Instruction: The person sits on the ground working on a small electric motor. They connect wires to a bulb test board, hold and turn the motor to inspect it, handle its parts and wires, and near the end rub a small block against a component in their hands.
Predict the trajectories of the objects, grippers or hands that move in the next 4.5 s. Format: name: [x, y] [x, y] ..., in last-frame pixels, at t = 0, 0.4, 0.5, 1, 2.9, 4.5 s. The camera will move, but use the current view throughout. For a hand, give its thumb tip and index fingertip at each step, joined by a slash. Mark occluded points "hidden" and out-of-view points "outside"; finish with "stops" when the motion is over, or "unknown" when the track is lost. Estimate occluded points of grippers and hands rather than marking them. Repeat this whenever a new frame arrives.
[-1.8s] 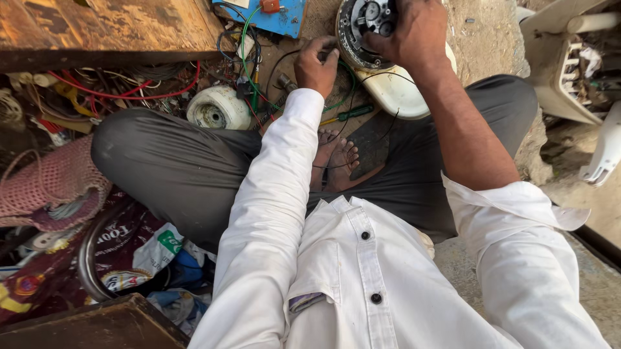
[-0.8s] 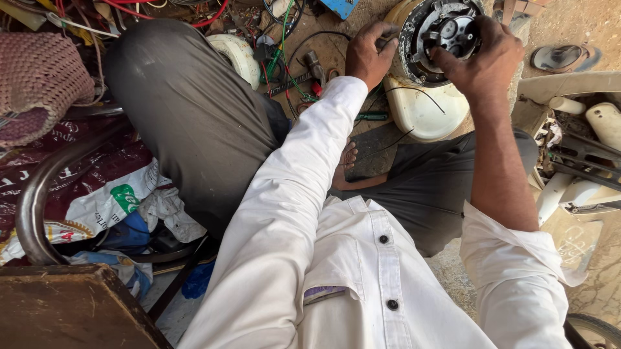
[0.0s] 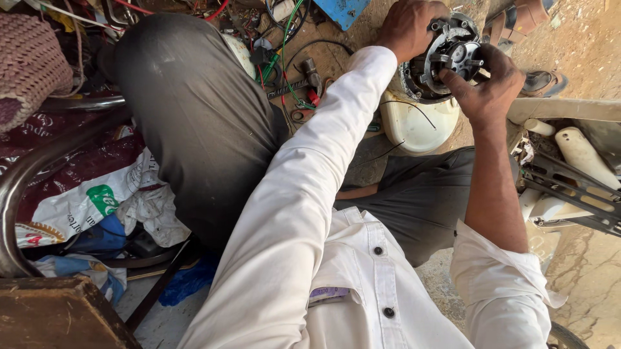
cream mixer base with exposed motor: [432, 82] [431, 78] [430, 78] [429, 78] [458, 82] [409, 86]
left hand: [438, 25]/[450, 9] [403, 33]/[392, 20] [395, 28]/[391, 26] [405, 37]/[381, 34] [391, 44]/[400, 24] [406, 17]/[407, 5]
right hand: [448, 75]/[475, 55] [444, 77]/[473, 53] [438, 76]/[472, 52] [434, 78]/[477, 54] [501, 77]/[524, 51] [407, 77]/[447, 55]

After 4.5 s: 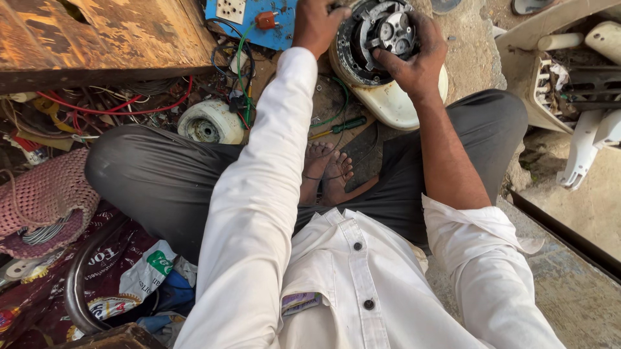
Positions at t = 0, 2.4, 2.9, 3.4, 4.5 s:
cream mixer base with exposed motor: [385, 60] hidden [387, 72] [390, 65] [378, 80]
left hand: [351, 1]/outside [321, 65]/[324, 56] [339, 53]/[335, 34] [352, 59]/[343, 31] [370, 54]/[386, 27]

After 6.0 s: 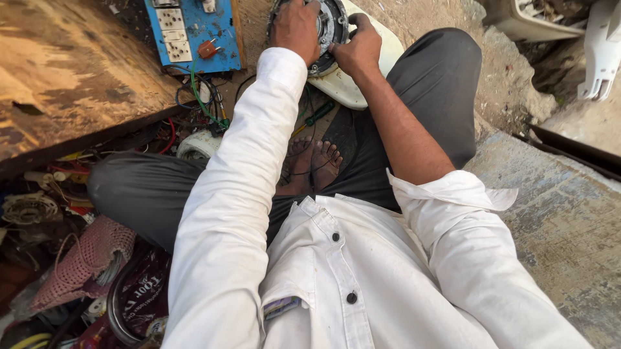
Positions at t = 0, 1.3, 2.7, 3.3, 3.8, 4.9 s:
cream mixer base with exposed motor: [338, 53] [336, 40] [303, 8] [306, 1] [329, 25] [342, 29]
left hand: [316, 42]/[316, 7] [298, 18]/outside [193, 10]/outside outside [241, 9]/[231, 0] [219, 68]/[190, 60]
right hand: [327, 43]/[348, 14] [326, 4]/outside outside outside outside outside

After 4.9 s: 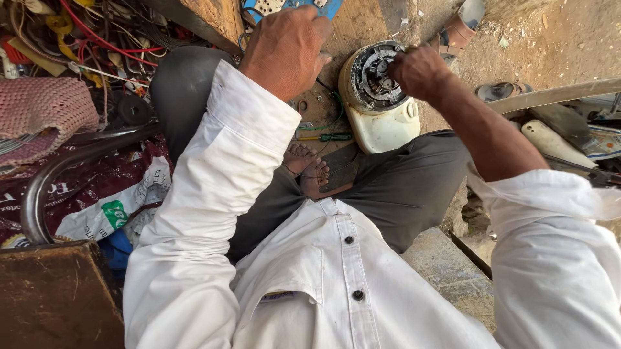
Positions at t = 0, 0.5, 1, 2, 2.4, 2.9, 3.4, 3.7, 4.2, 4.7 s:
cream mixer base with exposed motor: [379, 95] [382, 95] [379, 91] [381, 95] [385, 99] [381, 97] [379, 93] [380, 94] [388, 106] [379, 97]
left hand: [328, 58]/[317, 37] [312, 55]/[300, 32] [218, 64]/[201, 45] [256, 109]/[249, 107] [366, 80]/[363, 81] [381, 73]/[381, 60] [190, 92]/[173, 60] [104, 149]/[89, 139] [224, 150]/[222, 138] [226, 209]/[221, 208]
right hand: [398, 72]/[405, 79] [387, 69]/[401, 90] [366, 109]/[407, 65] [390, 101]/[421, 85] [394, 87]/[395, 80] [392, 86]/[400, 70] [386, 74]/[391, 65] [386, 65]/[398, 59] [408, 67]/[406, 56] [465, 81]/[459, 78]

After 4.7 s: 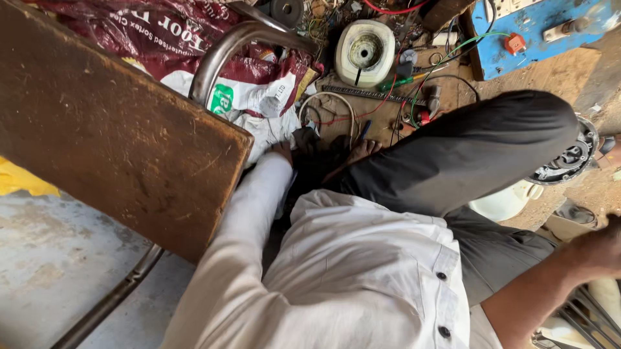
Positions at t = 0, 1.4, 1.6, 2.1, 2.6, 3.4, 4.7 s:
dark greasy rag: [312, 155] [343, 125] [338, 114] [353, 126] [333, 137] [330, 160] hidden
left hand: [288, 153]/[283, 148] [328, 76]/[331, 78] [352, 91]/[357, 82] [355, 98]/[351, 78] [328, 114]/[322, 107] [335, 107]/[336, 105] [350, 82]/[352, 73]
right hand: outside/[620, 205] [357, 92]/[355, 96] [380, 75]/[345, 76] [370, 87]/[349, 93] [346, 116]/[352, 110] [392, 86]/[397, 80] [371, 97]/[368, 94]

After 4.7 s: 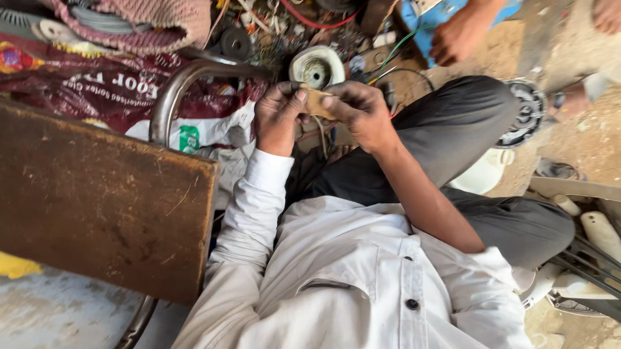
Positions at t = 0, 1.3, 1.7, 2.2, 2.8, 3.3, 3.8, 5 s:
small tan abrasive piece: [316, 102] [462, 137] [480, 166] [448, 130] [420, 145] [424, 151] [437, 155] [441, 163]
left hand: [304, 92]/[304, 83] [471, 153]/[485, 123] [486, 165]/[499, 160] [454, 120]/[467, 112] [429, 138]/[438, 130] [422, 149]/[433, 138] [423, 141]/[434, 134] [442, 157]/[447, 148]
right hand: [326, 101]/[323, 99] [469, 146]/[477, 137] [473, 172]/[474, 165] [448, 178]/[449, 175] [423, 158]/[434, 151] [436, 159]/[437, 152] [443, 165]/[450, 159] [452, 166]/[448, 161]

